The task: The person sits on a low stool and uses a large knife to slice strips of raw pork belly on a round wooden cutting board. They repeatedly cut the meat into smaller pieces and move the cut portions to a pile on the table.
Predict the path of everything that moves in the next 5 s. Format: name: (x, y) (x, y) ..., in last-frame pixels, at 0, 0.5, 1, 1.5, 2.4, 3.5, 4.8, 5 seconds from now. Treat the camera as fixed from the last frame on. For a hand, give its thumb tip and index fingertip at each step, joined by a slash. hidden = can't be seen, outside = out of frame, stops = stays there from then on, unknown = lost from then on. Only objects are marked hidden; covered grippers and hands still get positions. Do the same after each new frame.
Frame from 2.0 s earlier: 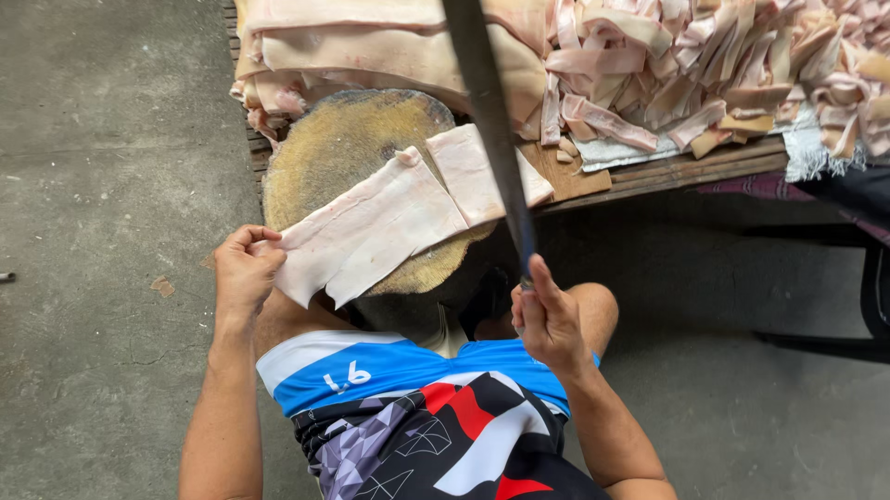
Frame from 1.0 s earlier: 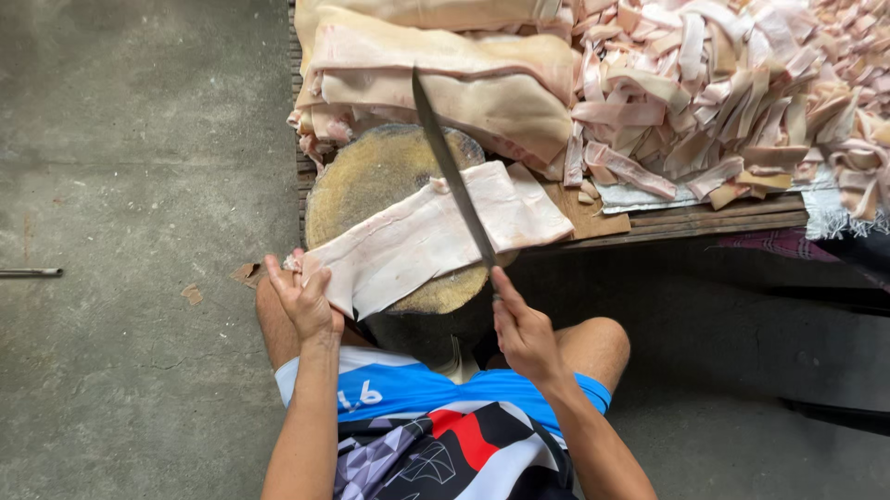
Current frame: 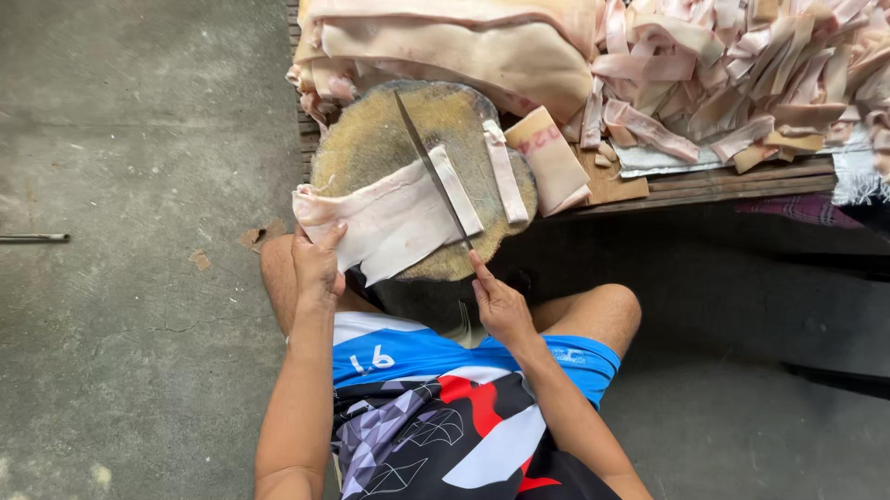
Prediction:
large knife: (439, 183) (600, 128) (506, 169) (452, 181) (443, 174) (660, 136) (579, 137) (441, 202)
long pork belly slab: (387, 219) (389, 210) (380, 212) (374, 216) (378, 215) (399, 208) (409, 213) (410, 217)
left hand: (342, 225)/(322, 204) (339, 221)/(329, 204) (335, 219)/(326, 201) (331, 222)/(323, 206) (336, 219)/(325, 202) (363, 211)/(354, 195) (367, 203)/(364, 186) (370, 205)/(368, 189)
right hand: (473, 283)/(473, 250) (529, 302)/(551, 283) (519, 281)/(528, 247) (488, 286)/(489, 252) (474, 293)/(479, 263) (543, 317)/(542, 287) (511, 311)/(504, 294) (474, 288)/(474, 255)

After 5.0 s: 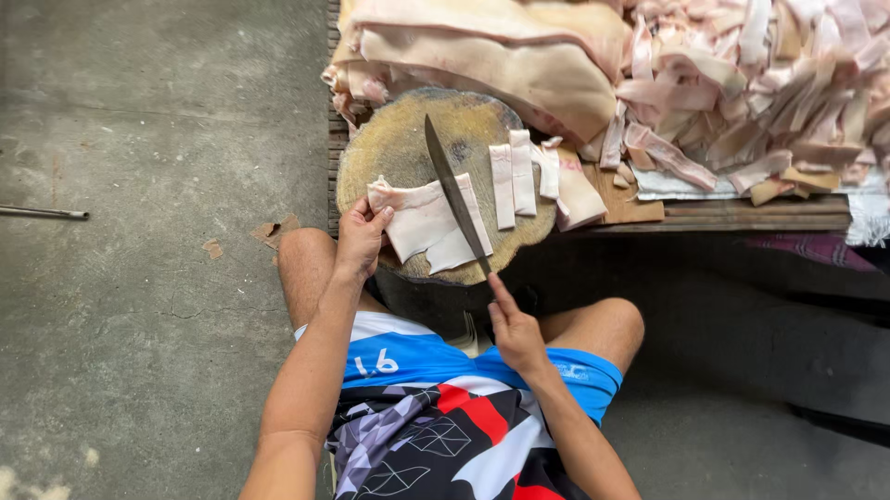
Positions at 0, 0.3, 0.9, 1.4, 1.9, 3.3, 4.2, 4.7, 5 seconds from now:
large knife: (460, 208) (474, 199) (474, 208) (496, 222) (469, 204) (462, 225) (502, 230) (490, 215) (449, 209)
left hand: (391, 208)/(389, 193) (389, 202)/(389, 193) (384, 208)/(379, 194) (417, 180)/(425, 175) (394, 204)/(395, 194) (412, 175)/(413, 167) (367, 60)/(364, 33) (407, 237)/(388, 217) (416, 255)/(397, 239)
right hand: (489, 294)/(491, 262) (501, 297)/(507, 264) (497, 309)/(502, 275) (510, 316)/(510, 308) (500, 320)/(510, 280) (520, 336)/(519, 300) (523, 307)/(526, 276) (511, 314)/(519, 275) (487, 306)/(485, 271)

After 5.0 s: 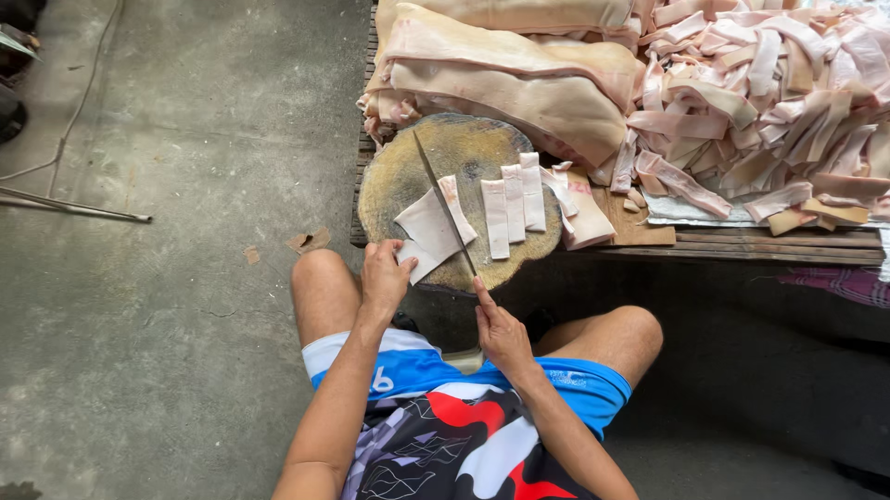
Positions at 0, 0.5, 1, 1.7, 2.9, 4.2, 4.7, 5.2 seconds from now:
large knife: (448, 215) (616, 143) (474, 173) (583, 153) (511, 186) (585, 237) (567, 235) (569, 244)
bunch of pork strips: hidden hidden hidden hidden (493, 196) (465, 209) stops
left hand: (415, 259)/(399, 243) (412, 259)/(398, 242) (411, 258)/(398, 237) (410, 254)/(397, 234) (424, 247)/(404, 221) (421, 250)/(489, 204) (421, 233)/(496, 218) (457, 221)/(475, 210)
right hand: (476, 310)/(476, 276) (537, 325)/(536, 306) (497, 305)/(506, 267) (506, 325)/(527, 297) (510, 302)/(527, 267) (562, 310)/(586, 286) (544, 309)/(570, 283) (550, 311)/(573, 287)

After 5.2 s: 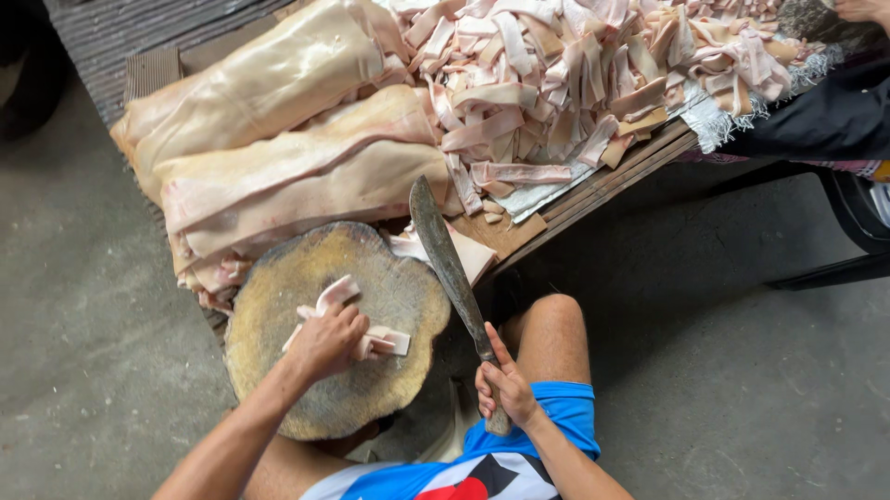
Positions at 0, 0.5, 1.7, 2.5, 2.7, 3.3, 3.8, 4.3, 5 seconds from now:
large knife: (459, 292) (527, 224) (502, 206) (527, 185) (515, 194) (379, 286) (329, 312) (360, 327) (327, 324)
folded pork belly piece: (462, 254) (462, 254) (462, 254) (420, 246) (435, 250) (324, 361) (323, 369) (331, 367) (317, 362)
bunch of pork strips: (348, 324) (408, 184) hidden hidden hidden hidden hidden hidden hidden
left hand: (349, 346)/(357, 324) (407, 167)/(412, 163) (415, 277)/(412, 274) (442, 239)/(441, 230) (413, 231)/(397, 219) (299, 403)/(284, 369) (280, 367)/(272, 356) (279, 365)/(271, 353) (289, 363)/(277, 347)
right hand: (484, 367)/(489, 325) (535, 312)/(546, 276) (507, 297)/(522, 264) (522, 281)/(538, 249) (517, 283)/(534, 247) (453, 374)/(443, 334) (418, 392)/(400, 353) (431, 393)/(415, 366) (410, 400)/(392, 361)

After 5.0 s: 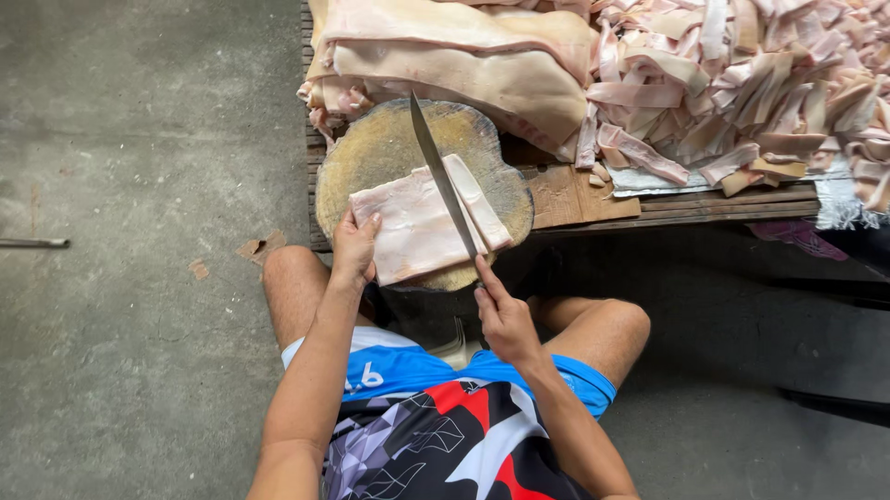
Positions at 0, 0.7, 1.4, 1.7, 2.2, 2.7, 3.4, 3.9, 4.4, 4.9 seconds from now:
large knife: (449, 194) (464, 200) (436, 202) (435, 201) (441, 218) (463, 220) (468, 221) (546, 153) (479, 181) (447, 169)
folded pork belly piece: (417, 222) (408, 231) (400, 220) (406, 221) (409, 231) (428, 217) (420, 245) (413, 238) (417, 234) (423, 228)
left hand: (379, 216)/(376, 199) (380, 211)/(377, 200) (375, 239)/(367, 225) (380, 251)/(375, 239) (377, 249)/(372, 237) (407, 212)/(405, 204) (404, 234)/(404, 205) (371, 227)/(373, 220) (390, 211)/(391, 204) (385, 212)/(382, 206)
right hand: (478, 296)/(481, 258) (492, 295)/(496, 262) (473, 314)/(475, 281) (470, 305)/(473, 269) (466, 315)/(468, 280) (477, 325)/(484, 289) (487, 318)/(505, 274) (515, 339)/(523, 321) (492, 289)/(502, 254) (470, 312)/(476, 282)

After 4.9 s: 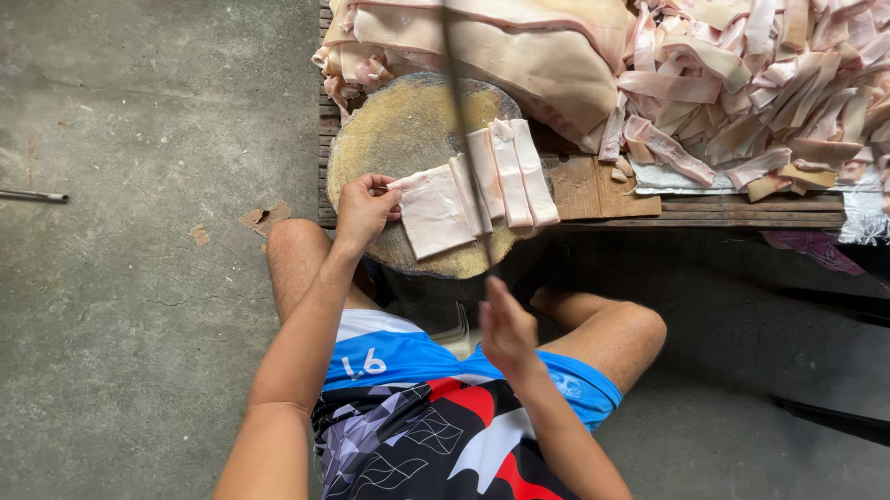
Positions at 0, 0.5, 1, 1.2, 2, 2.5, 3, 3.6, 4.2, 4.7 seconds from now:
large knife: (469, 153) (490, 141) (436, 194) (493, 186) (619, 235) (545, 219) (552, 179) (720, 164) (597, 193) (598, 193)
folded pork belly piece: (435, 211) (421, 211) (422, 199) hidden hidden hidden hidden hidden hidden hidden
bunch of pork strips: hidden (485, 179) (485, 179) (503, 172) (520, 195) (471, 181) (463, 145) outside hidden hidden
large pork skin sheet: (489, 11) (489, 11) (489, 11) (489, 11) (489, 11) (489, 11) (489, 11) (489, 11) (480, 24) outside
left hand: (398, 192)/(395, 185) (383, 193)/(382, 175) (396, 198)/(389, 177) (456, 191)/(439, 158) (456, 209)/(511, 192) (401, 210)/(476, 192) (418, 196)/(431, 191) (730, 45)/(709, 60) (555, 45)/(554, 27) outside
right hand: (480, 303)/(490, 274) (514, 299)/(530, 257) (473, 306)/(479, 270) (501, 301)/(517, 264) (575, 307)/(585, 279) (528, 296)/(536, 268) (527, 254)/(543, 231) (649, 224)/(672, 204) (567, 244)/(579, 229) (571, 265)/(577, 240)

